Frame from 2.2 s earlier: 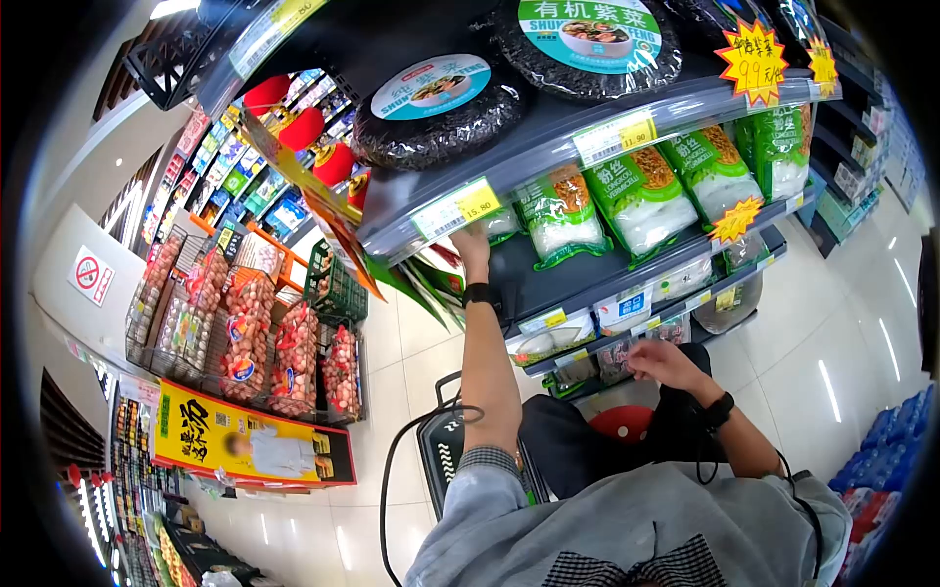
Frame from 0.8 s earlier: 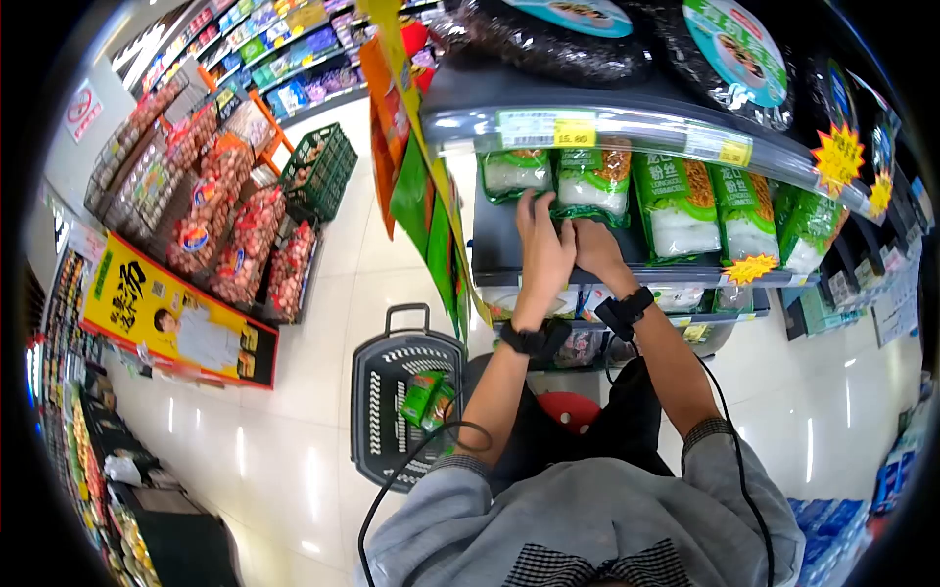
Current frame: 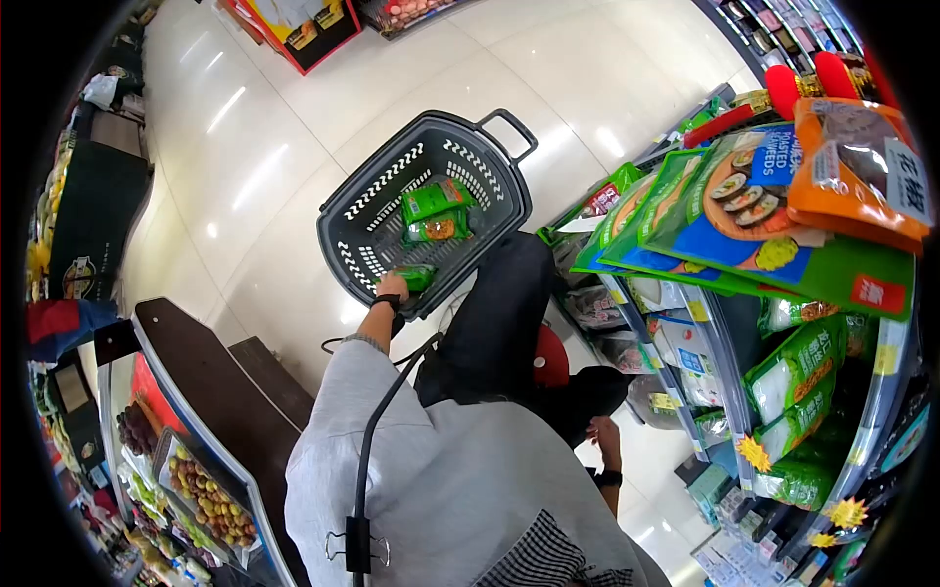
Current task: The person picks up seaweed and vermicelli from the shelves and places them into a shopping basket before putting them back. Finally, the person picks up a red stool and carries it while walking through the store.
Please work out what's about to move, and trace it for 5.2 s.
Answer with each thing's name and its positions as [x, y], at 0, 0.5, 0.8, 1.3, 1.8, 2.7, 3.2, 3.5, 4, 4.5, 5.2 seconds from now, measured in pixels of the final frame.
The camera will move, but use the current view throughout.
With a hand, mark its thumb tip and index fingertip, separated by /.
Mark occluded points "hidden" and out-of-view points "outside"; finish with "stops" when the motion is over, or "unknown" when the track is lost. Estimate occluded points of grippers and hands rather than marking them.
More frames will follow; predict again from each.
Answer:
green vermicelli packet: [413, 277] [410, 271] [392, 266] [431, 314] [725, 502] [803, 403] [742, 427] [828, 429] [821, 281] [810, 265] [824, 303]
left hand: [404, 286]/[401, 279] [403, 277]/[402, 275] [391, 270]/[392, 266] [389, 321]/[400, 308] [659, 398]/[678, 395] [751, 323]/[743, 303] [667, 366]/[670, 359] [659, 332]/[654, 342] [486, 283]/[484, 285] [462, 285]/[461, 289] [451, 249]/[448, 249]
right hand: [595, 414]/[591, 418] [598, 424]/[593, 427] [608, 405]/[603, 407] [567, 343]/[565, 330] [599, 389]/[568, 369] [736, 406]/[715, 386] [713, 413]/[708, 376] [790, 379]/[793, 342] [799, 247]/[832, 260] [756, 252]/[758, 253] [673, 364]/[674, 378]

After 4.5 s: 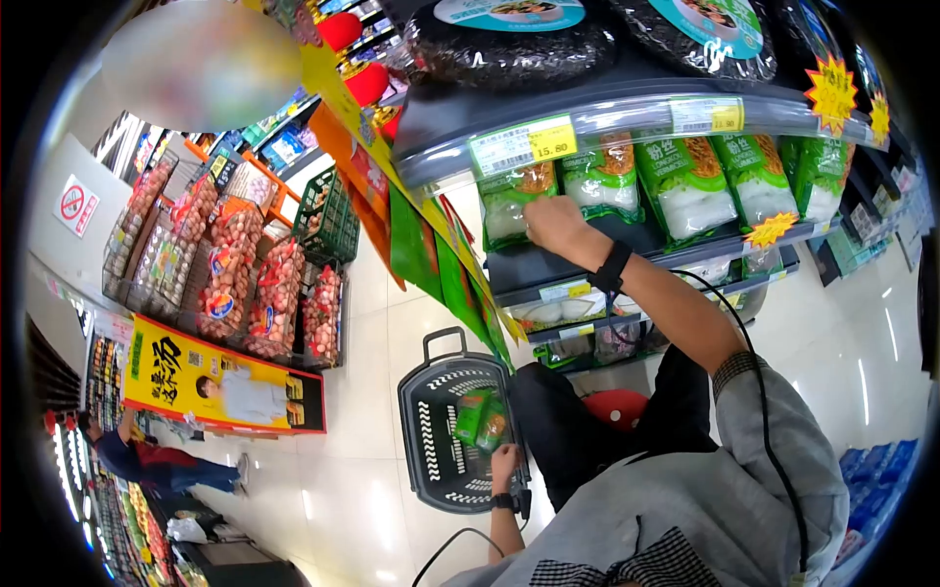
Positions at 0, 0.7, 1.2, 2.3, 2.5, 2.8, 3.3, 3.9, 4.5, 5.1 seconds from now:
green vermicelli packet: [492, 427] [492, 427] [492, 427] [483, 413] [480, 411] [489, 412] [467, 452] [526, 471] [655, 319] [614, 187]
green vermicelli packet: [473, 415] [473, 415] [473, 415] [466, 411] [465, 409] [468, 415] [443, 438] [489, 450] [528, 438] [443, 459]
left hand: [514, 441]/[517, 443] [496, 430]/[497, 432] [469, 438]/[475, 454] [465, 435]/[476, 434] [449, 434]/[467, 431] [464, 440]/[471, 437] [439, 468]/[453, 470] [484, 514]/[502, 512] [462, 480]/[475, 495] [420, 490]/[438, 494]
right hand: [535, 225]/[539, 220] [604, 331]/[618, 333] [723, 433]/[725, 439] [708, 425]/[706, 428] [710, 427]/[711, 430] [715, 428]/[716, 432] [689, 407]/[697, 406] [529, 435]/[520, 442] [677, 322]/[681, 286] [639, 165]/[649, 136]

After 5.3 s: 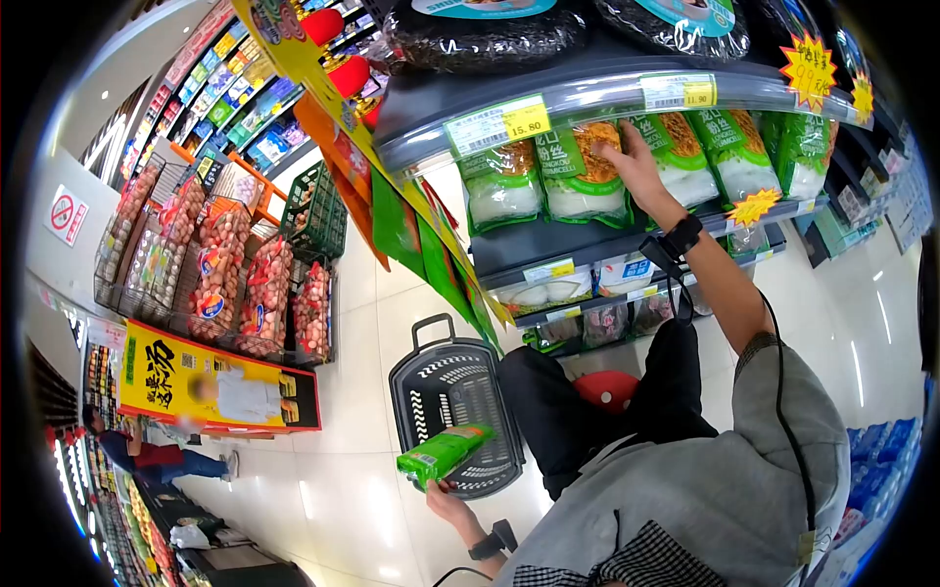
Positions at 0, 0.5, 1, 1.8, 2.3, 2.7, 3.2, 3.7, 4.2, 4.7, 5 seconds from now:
green vermicelli packet: [445, 453] [463, 442] [465, 442] [470, 432] [471, 433] [471, 432] [472, 433] [469, 440] [455, 439] [577, 430] [618, 352]
left hand: [426, 477]/[444, 481] [440, 466]/[456, 473] [442, 464]/[458, 471] [446, 452]/[462, 461] [443, 449]/[459, 457] [444, 451]/[459, 457] [446, 452]/[461, 460] [442, 457]/[458, 465] [431, 462]/[445, 469] [492, 434]/[493, 450] [538, 368]/[544, 385]
right hand: [596, 140]/[610, 116] [594, 186]/[625, 118] [607, 214]/[608, 158] [580, 235]/[613, 171] [577, 204]/[600, 144] [582, 209]/[603, 155] [513, 243]/[510, 228] [521, 215]/[511, 196] [522, 267]/[522, 258] [587, 400]/[564, 357] [612, 353]/[594, 326]

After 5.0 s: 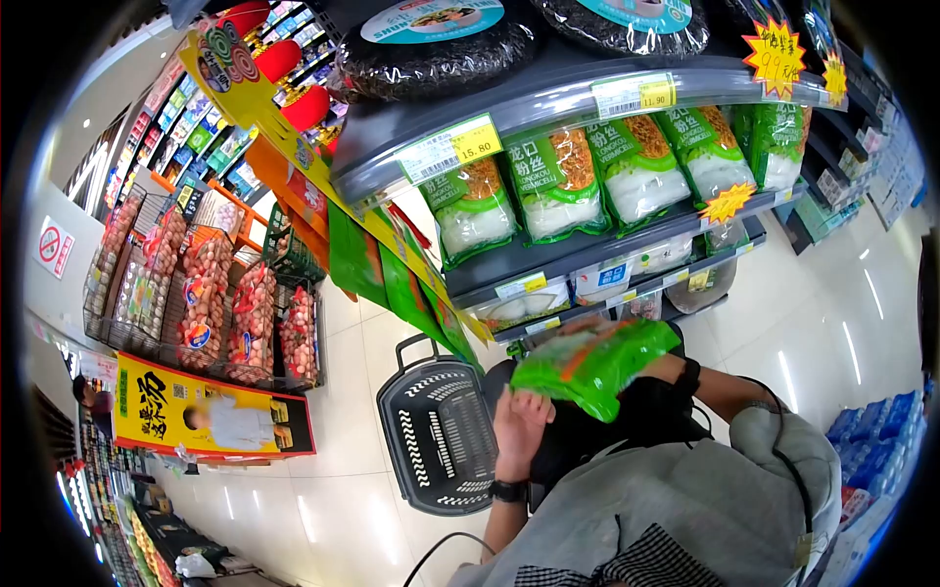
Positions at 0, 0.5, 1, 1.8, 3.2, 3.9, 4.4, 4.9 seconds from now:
dark grey shopping basket: [438, 434] [438, 434] [438, 434] [438, 434] [442, 428] [442, 421] [440, 423] [406, 378]
green vermicelli packet: [595, 362] [481, 221] [470, 207] stops
left hand: [514, 384]/[521, 401] [515, 298]/[465, 280] [495, 260]/[462, 233] [525, 330]/[516, 326] [515, 471]/[501, 467] [515, 458]/[500, 455] [513, 455]/[496, 454] [441, 408]/[432, 412]
right hand: [588, 364]/[568, 338] [510, 266]/[510, 241] [501, 248]/[499, 222] [521, 300]/[536, 296] [652, 354]/[655, 356] [592, 265]/[599, 269] [613, 325]/[617, 326] [639, 353]/[642, 353]

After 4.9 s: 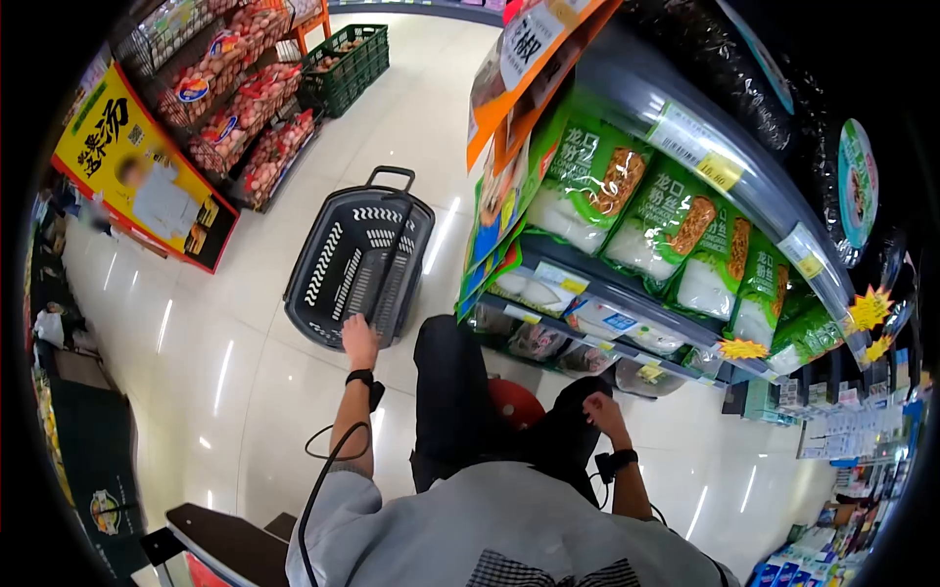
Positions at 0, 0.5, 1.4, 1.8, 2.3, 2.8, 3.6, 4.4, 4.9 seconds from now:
dark grey shopping basket: [360, 267] [360, 279] [286, 377] [299, 380] [330, 330] [377, 285] [361, 327] [358, 272] [352, 285]
left hand: [374, 320]/[364, 318] [318, 300]/[319, 311] [300, 395]/[295, 400] [289, 374]/[283, 382] [299, 335]/[286, 338] [363, 266]/[352, 264] [343, 311]/[326, 306] [411, 300]/[396, 292] [389, 371]/[375, 346]
right hand: [584, 399]/[585, 400] [584, 412]/[584, 415] [580, 408]/[581, 411] [582, 412]/[582, 415] [575, 408]/[571, 415] [599, 452]/[594, 454] [596, 459]/[591, 461] [602, 473]/[596, 473] [595, 459]/[589, 468]

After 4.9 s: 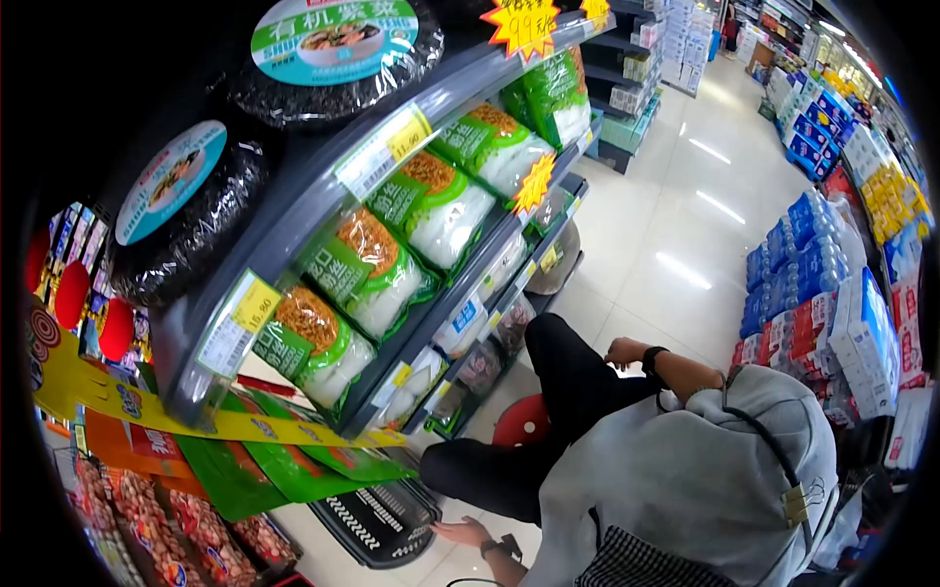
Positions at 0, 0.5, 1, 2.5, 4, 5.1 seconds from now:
dark grey shopping basket: [374, 521] [374, 521] [383, 528] outside [673, 337] [726, 232]
red stool with metal legs: [523, 423] [523, 423] [520, 430] [803, 387] [754, 156] [642, 144]
left hand: [461, 515]/[434, 521] [484, 520]/[485, 518] [440, 509]/[428, 512] outside [702, 383]/[691, 392] [784, 261]/[786, 258]
right hand: [608, 356]/[615, 363] [545, 383]/[538, 372] [527, 424]/[523, 415] [786, 364]/[782, 333] [740, 147]/[728, 133] [631, 146]/[624, 146]

